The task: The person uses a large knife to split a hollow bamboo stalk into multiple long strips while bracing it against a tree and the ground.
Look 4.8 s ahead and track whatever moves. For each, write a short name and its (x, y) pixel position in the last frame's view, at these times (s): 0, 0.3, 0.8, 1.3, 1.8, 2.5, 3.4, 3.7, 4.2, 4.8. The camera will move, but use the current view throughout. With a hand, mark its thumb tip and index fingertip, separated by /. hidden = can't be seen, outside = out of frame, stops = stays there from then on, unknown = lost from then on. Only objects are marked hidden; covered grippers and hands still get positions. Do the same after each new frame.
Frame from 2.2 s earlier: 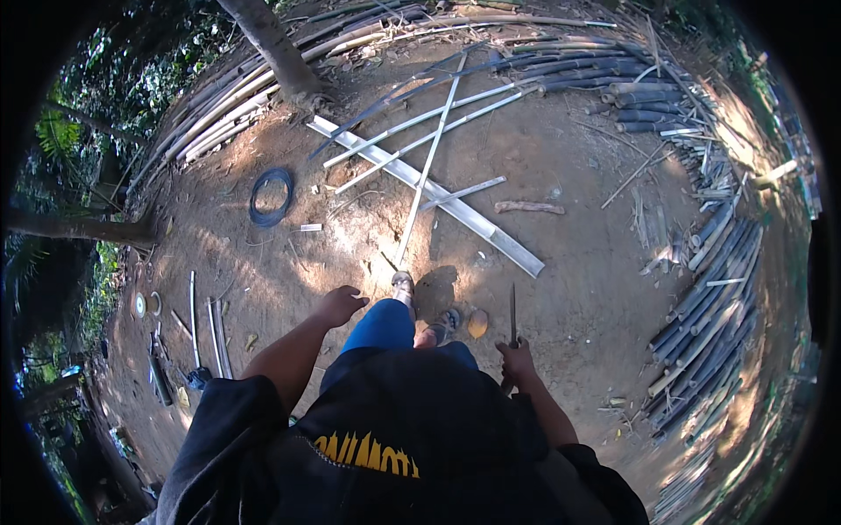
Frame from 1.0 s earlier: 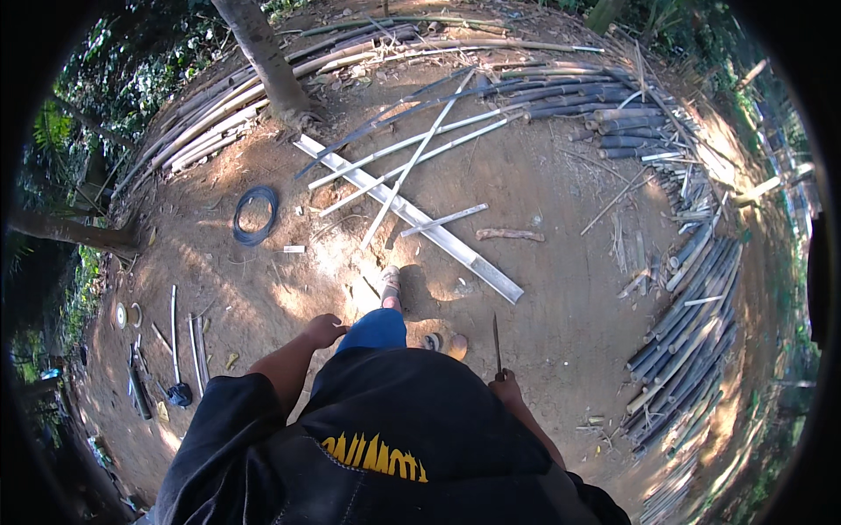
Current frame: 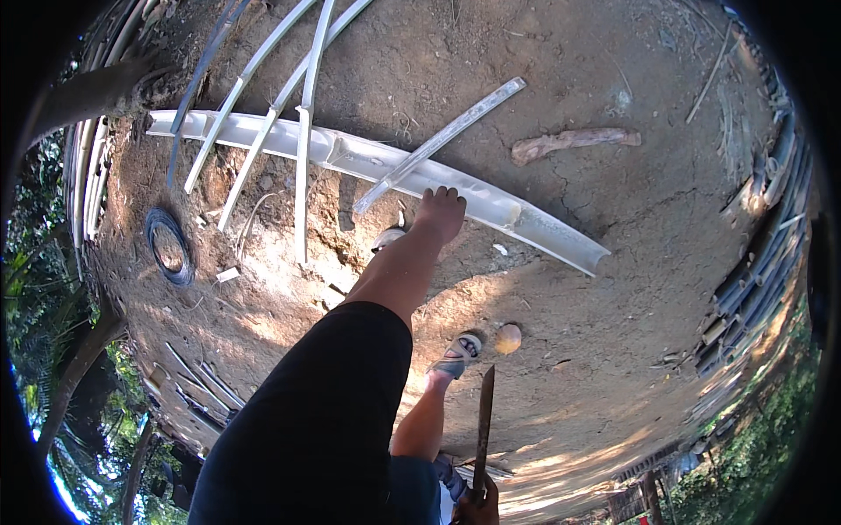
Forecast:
large machete with wooden handle: (484, 430) (501, 434) (546, 449) hidden hidden hidden hidden (552, 429) (408, 474) (506, 428)
long half-split bamboo stalk: (388, 165) (396, 173) (315, 202) hidden hidden hidden hidden outside outside hidden
left hand: (450, 221)/(453, 209) (447, 216)/(450, 207) (439, 253)/(438, 242) unknown
right hand: (461, 502)/(484, 477) (476, 492)/(489, 475) (512, 486)/(509, 486) unknown

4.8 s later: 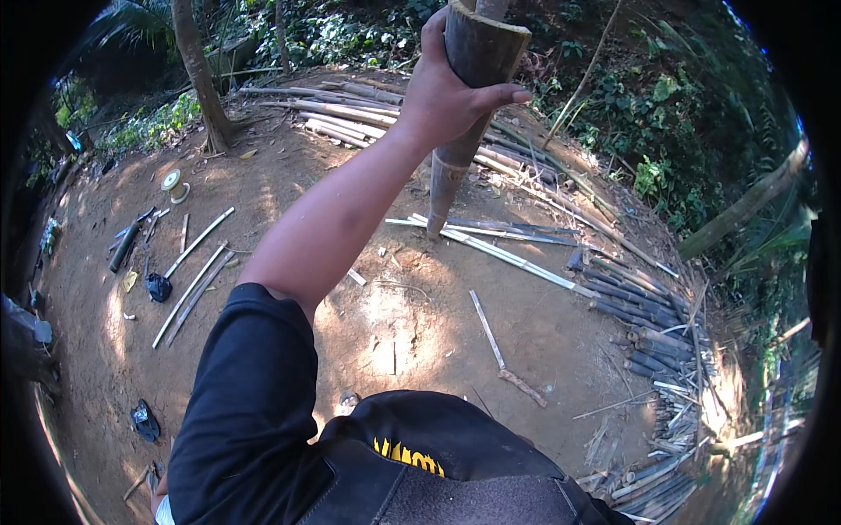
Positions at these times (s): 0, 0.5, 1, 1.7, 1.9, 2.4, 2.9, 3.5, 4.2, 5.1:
large machete with wooden handle: (484, 403) (498, 406) (492, 419) (497, 411) (521, 345) (612, 194) (527, 190) (404, 225) (388, 350) (440, 394)
long half-split bamboo stalk: (459, 142) (487, 120) (515, 124) (524, 144) (523, 148) (511, 211) (474, 293) (457, 348) (475, 412) (496, 436)
left hand: (524, 89)/(453, 7) (561, 43)/outside (585, 55)/outside (558, 143)/(562, 70) (551, 184)/(564, 102) (517, 284)/(550, 170) (472, 343)/(522, 248) (420, 418)/(432, 304) (455, 467)/(438, 429) (476, 483)/(468, 454)
right hand: (503, 440)/(509, 441) (496, 442)/(503, 443) (488, 453)/(494, 454) (489, 442)/(494, 444) (505, 396)/(508, 397) (543, 353)/(556, 318) (478, 380)/(505, 347) (436, 418)/(458, 384) (463, 476)/(473, 453) (485, 498)/(501, 480)

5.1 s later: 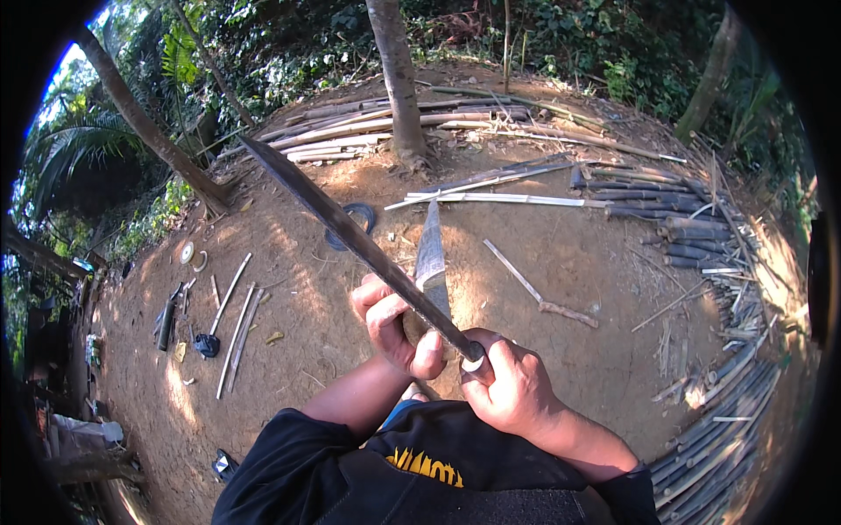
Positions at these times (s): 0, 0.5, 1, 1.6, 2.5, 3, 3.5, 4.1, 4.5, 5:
large machete with wooden handle: (368, 251) (375, 252) (381, 242) (351, 252) (310, 255) (304, 226) (327, 169) (316, 220) (310, 286) (334, 229)
long half-split bamboo stalk: (430, 273) (435, 278) (439, 275) (401, 281) (339, 280) (362, 257) (391, 216) (389, 227) (378, 253) (397, 234)
left hand: (438, 338)/(405, 294) (446, 342)/(416, 297) (450, 335)/(422, 297) (437, 338)/(373, 306) (389, 319)/(305, 294) (147, 302)/(112, 280) unknown
right hand: (471, 367)/(473, 335) (477, 370)/(480, 342) (476, 363)/(480, 339) (468, 352)/(463, 334) (435, 304)/(424, 290) (439, 285)/(433, 275) (458, 242)/(455, 223) (459, 255)/(451, 233) (459, 283)/(446, 262) (474, 290)/(463, 265)

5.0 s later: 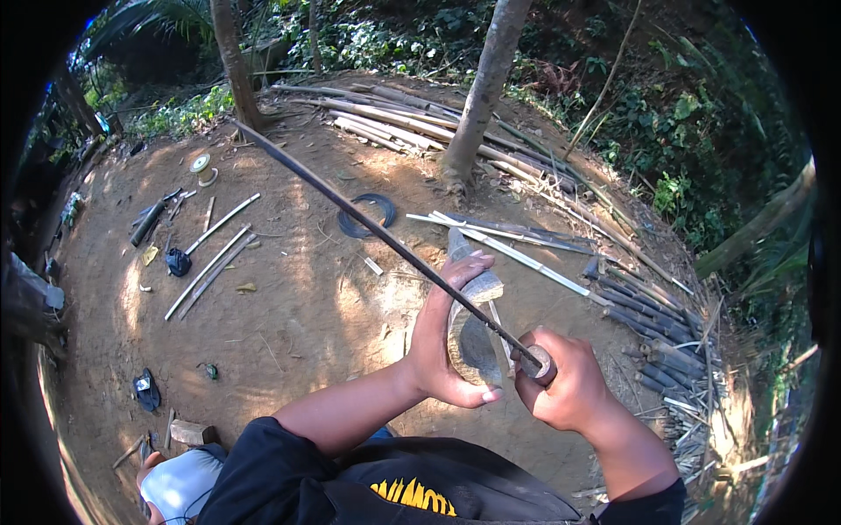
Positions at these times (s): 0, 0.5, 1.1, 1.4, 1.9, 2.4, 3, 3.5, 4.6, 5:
large machete with wooden handle: (397, 247) (452, 200) (442, 214) (414, 227) (360, 239) (366, 237) (388, 237) (339, 323) (511, 259) (519, 272)
long half-split bamboo stalk: (474, 295) (484, 295) (453, 292) (429, 298) (386, 306) (408, 299) (429, 299) (418, 327) (493, 314) (501, 322)
left hand: (496, 390)/(478, 264) (523, 360)/(471, 269) (490, 380)/(446, 286) (474, 380)/(419, 295) (439, 377)/(365, 307) (439, 393)/(357, 323) (433, 357)/(388, 300) (457, 325)/(416, 289) (502, 336)/(514, 285) (506, 345)/(520, 297)
right hand: (515, 378)/(519, 352) (509, 359)/(520, 342) (499, 367)/(503, 352) (491, 371)/(490, 354) (459, 358)/(458, 341) (468, 356)/(466, 345) (489, 366)/(489, 353) (457, 412)/(457, 396) (516, 405)/(522, 395) (512, 419)/(523, 408)

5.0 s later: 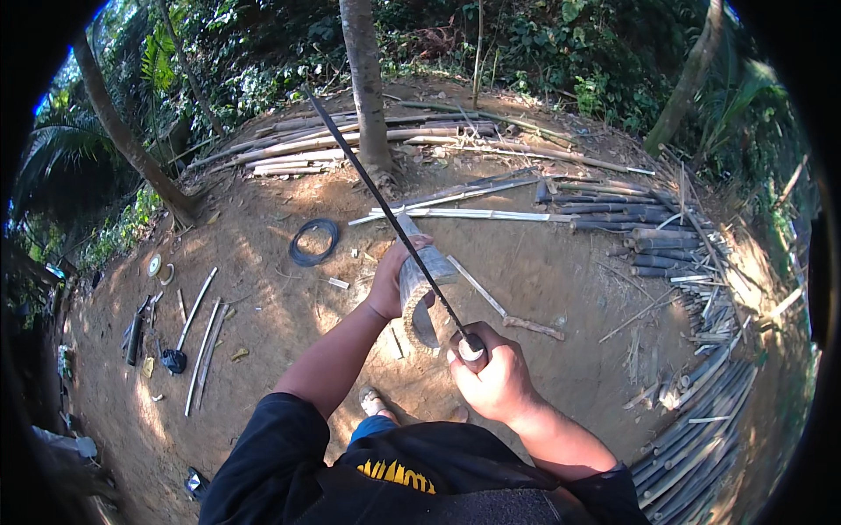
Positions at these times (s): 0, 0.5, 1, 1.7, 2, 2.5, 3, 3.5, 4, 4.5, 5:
large machete with wooden handle: (392, 220) (471, 195) (462, 213) (461, 210) (455, 203) (434, 227) (427, 211) (386, 166) (412, 172) (440, 174) (463, 288)
long half-split bamboo stalk: (420, 273) (436, 262) (441, 266) (448, 267) (445, 261) (421, 252) (412, 244) (392, 240) (423, 233) (449, 224) (468, 295)
left hand: (438, 291)/(426, 242) (447, 279)/(440, 236) (446, 272)/(443, 241) (462, 294)/(452, 236) (442, 308)/(399, 227) (537, 133)/(540, 9) (501, 177)/(511, 73) (438, 79)/(429, 3) (371, 160)/(383, 120) (548, 81)/(536, 11) (568, 187)/(595, 95)
right hand: (453, 354)/(460, 340) (472, 360)/(482, 348) (479, 355)/(489, 343) (485, 347)/(491, 334) (486, 338)/(491, 332) (477, 328)/(478, 311) (469, 307)/(476, 296) (453, 286)/(461, 275) (479, 281)/(485, 267) (498, 289)/(500, 278) (505, 359)/(506, 346)

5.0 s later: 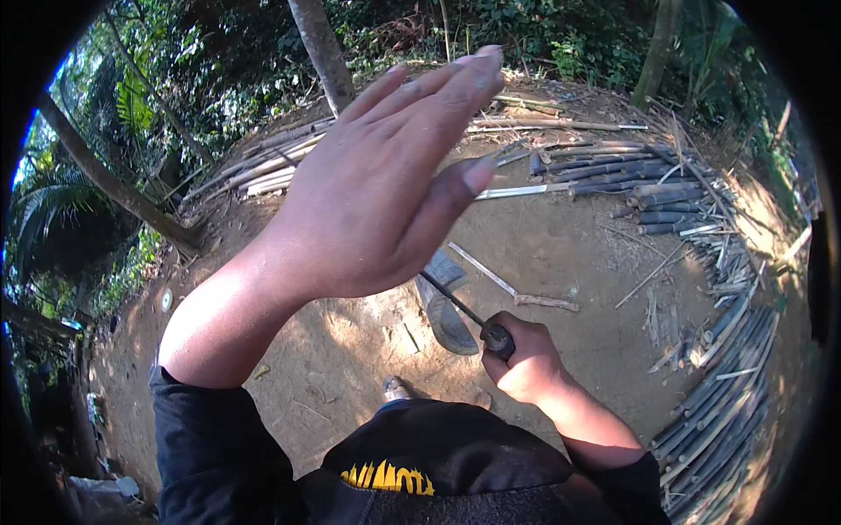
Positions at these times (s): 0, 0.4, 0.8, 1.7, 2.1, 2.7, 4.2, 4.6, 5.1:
large machete with wooden handle: (436, 285) (521, 369) (334, 222) (481, 204) (462, 179) (426, 152) (466, 156) (492, 151) (464, 197)
long half-split bamboo stalk: (443, 291) hidden hidden (452, 244) (406, 216) (403, 209) (416, 205) (431, 203) (448, 228)
left hand: (483, 171)/(495, 55) (522, 240)/(516, 114) (458, 289)/(488, 196) (434, 181)/(431, 165) (454, 119)/(455, 59) (474, 36)/outside (419, 152)/(401, 146) (436, 140)/(432, 140) (428, 191)/(434, 160)
right hand: (490, 351)/(490, 338) (506, 368)/(508, 357) (499, 372)/(503, 363) (540, 287)/(536, 274) (530, 264)/(528, 256) (498, 250)/(500, 240) (529, 233)/(532, 221) (549, 219)/(553, 208) (520, 268)/(518, 242)

